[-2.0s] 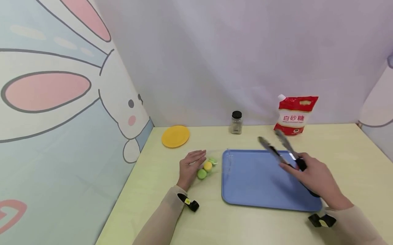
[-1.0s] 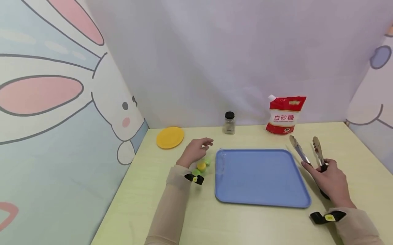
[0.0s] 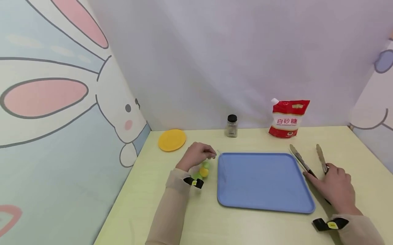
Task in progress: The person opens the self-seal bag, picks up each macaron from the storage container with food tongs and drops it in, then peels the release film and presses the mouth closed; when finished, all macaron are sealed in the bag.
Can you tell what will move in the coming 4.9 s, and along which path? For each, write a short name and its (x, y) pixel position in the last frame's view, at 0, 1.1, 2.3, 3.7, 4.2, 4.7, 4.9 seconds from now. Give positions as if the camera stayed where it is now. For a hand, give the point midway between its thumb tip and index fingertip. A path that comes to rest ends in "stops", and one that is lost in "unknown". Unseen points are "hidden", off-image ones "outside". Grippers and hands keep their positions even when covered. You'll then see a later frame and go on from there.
clear self-seal bag of macarons: (205, 167) (200, 156) (237, 162) (238, 169) stops
left hand: (216, 156) (194, 137) (223, 147) (235, 161) (234, 164) (233, 158) (232, 156)
right hand: (322, 171) (224, 153) (260, 150) (234, 159) (233, 159) (232, 153) (233, 150)

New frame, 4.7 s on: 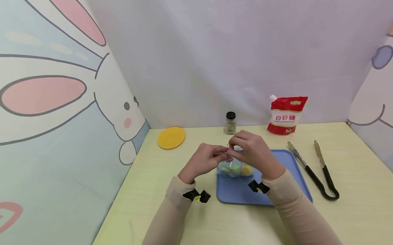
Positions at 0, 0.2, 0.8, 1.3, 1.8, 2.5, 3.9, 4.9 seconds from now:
thin clear release film strip: hidden hidden (243, 138) (254, 131) (313, 135) hidden hidden hidden
left hand: (231, 155) (231, 153) (228, 150) (222, 146) (219, 145) (220, 144) (217, 144) (217, 147)
right hand: (230, 150) (231, 147) (253, 129) (278, 125) (323, 132) (282, 160) (255, 148) (258, 145)

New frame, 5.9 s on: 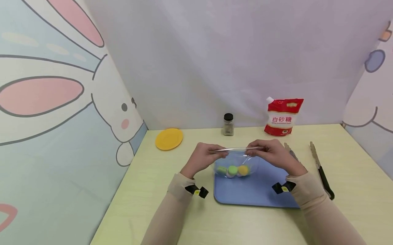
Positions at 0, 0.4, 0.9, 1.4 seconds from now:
clear self-seal bag of macarons: (234, 163) (234, 162) (234, 160) (208, 170)
left hand: (229, 154) (222, 153) (214, 151) (185, 162)
right hand: (251, 152) (259, 152) (259, 149) (233, 158)

